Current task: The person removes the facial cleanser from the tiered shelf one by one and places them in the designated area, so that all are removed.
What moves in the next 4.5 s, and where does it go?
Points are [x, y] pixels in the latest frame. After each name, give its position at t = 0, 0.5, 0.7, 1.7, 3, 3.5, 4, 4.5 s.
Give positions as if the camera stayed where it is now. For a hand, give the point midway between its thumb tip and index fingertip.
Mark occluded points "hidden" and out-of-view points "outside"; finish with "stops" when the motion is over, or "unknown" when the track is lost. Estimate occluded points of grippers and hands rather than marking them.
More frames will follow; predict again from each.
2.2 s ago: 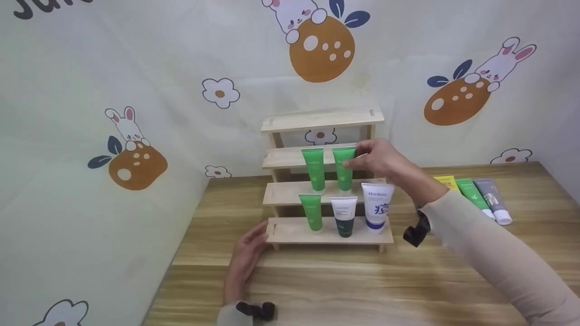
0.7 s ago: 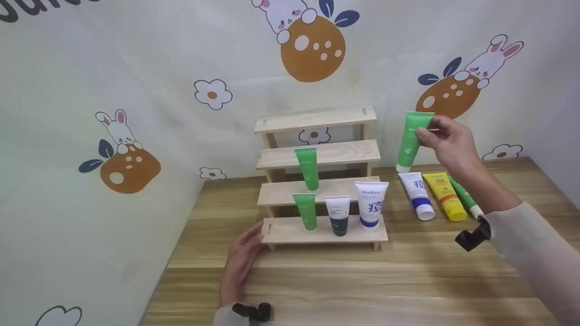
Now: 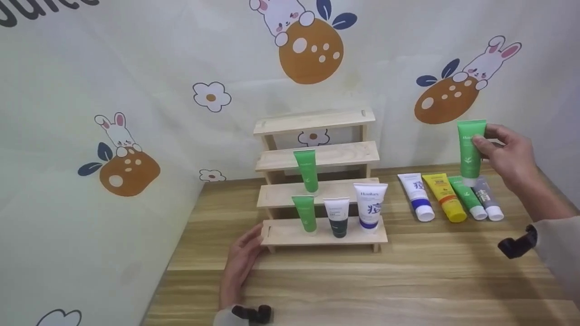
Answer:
green cleanser tube with white cap: [471, 152] [488, 165] [497, 168] [505, 194] stops
right hand: [470, 132] [489, 144] [497, 147] [507, 177] [496, 161] [450, 139] [406, 138] [353, 145]

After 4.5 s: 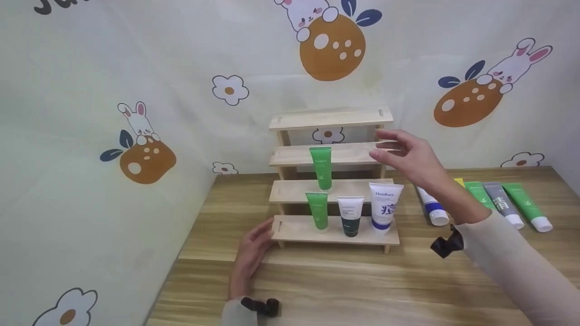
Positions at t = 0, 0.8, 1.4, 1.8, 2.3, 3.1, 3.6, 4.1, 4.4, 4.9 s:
green cleanser tube with white cap: [323, 168] [323, 168] [323, 169] [328, 166] [347, 151] [405, 139] [435, 163] [438, 202] [441, 219] [444, 236]
right hand: [370, 144] [329, 153] [320, 162] [326, 157] [349, 140] [411, 125] [441, 145] [441, 180] [440, 196] [440, 216]

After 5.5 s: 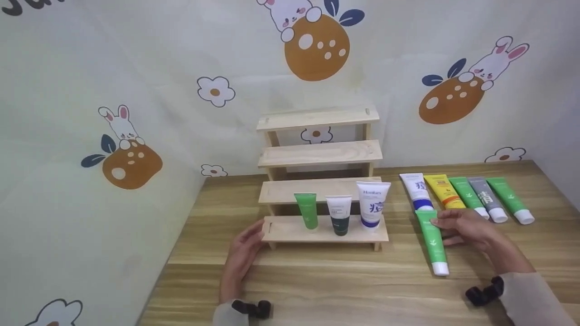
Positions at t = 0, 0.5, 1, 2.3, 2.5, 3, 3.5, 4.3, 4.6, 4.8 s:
white and blue cleanser tube: [372, 205] [372, 205] [372, 205] [372, 205] [372, 205] [372, 205] [372, 204] [379, 203] [401, 207] [416, 211]
right hand: [428, 222] [430, 230] [431, 230] [392, 197] [385, 194] [373, 197] [367, 206] [375, 201] [396, 206] [411, 208]

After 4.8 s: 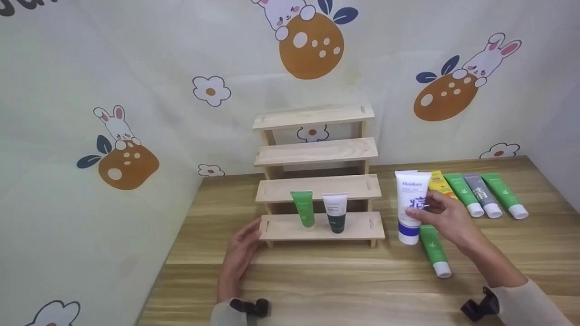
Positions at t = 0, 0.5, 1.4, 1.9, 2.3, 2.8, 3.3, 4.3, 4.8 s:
white and blue cleanser tube: [411, 207] [449, 216] [465, 246] stops
right hand: [407, 205] [448, 211] [465, 239] [463, 243] [461, 242] [467, 228] [431, 205] [352, 213] [335, 213]

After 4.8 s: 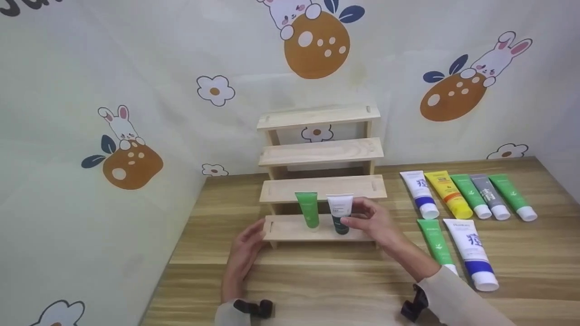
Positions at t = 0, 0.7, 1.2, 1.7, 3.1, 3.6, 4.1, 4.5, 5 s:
white and dark green tube: [341, 215] [354, 209] [387, 202] [439, 193] [496, 244] [497, 247] stops
right hand: [340, 214] [352, 207] [386, 198] [440, 188] [498, 235] unknown

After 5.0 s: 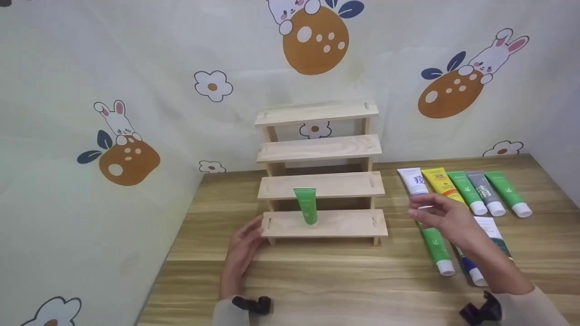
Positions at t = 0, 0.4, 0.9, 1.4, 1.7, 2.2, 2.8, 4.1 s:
small green cleanser tube: [307, 206] [307, 206] [307, 206] [307, 207] [307, 206] [316, 210] [342, 215] [457, 192]
right hand: [406, 207] [365, 206] [329, 205] [308, 209] [304, 209] [313, 210] [340, 214] [456, 187]

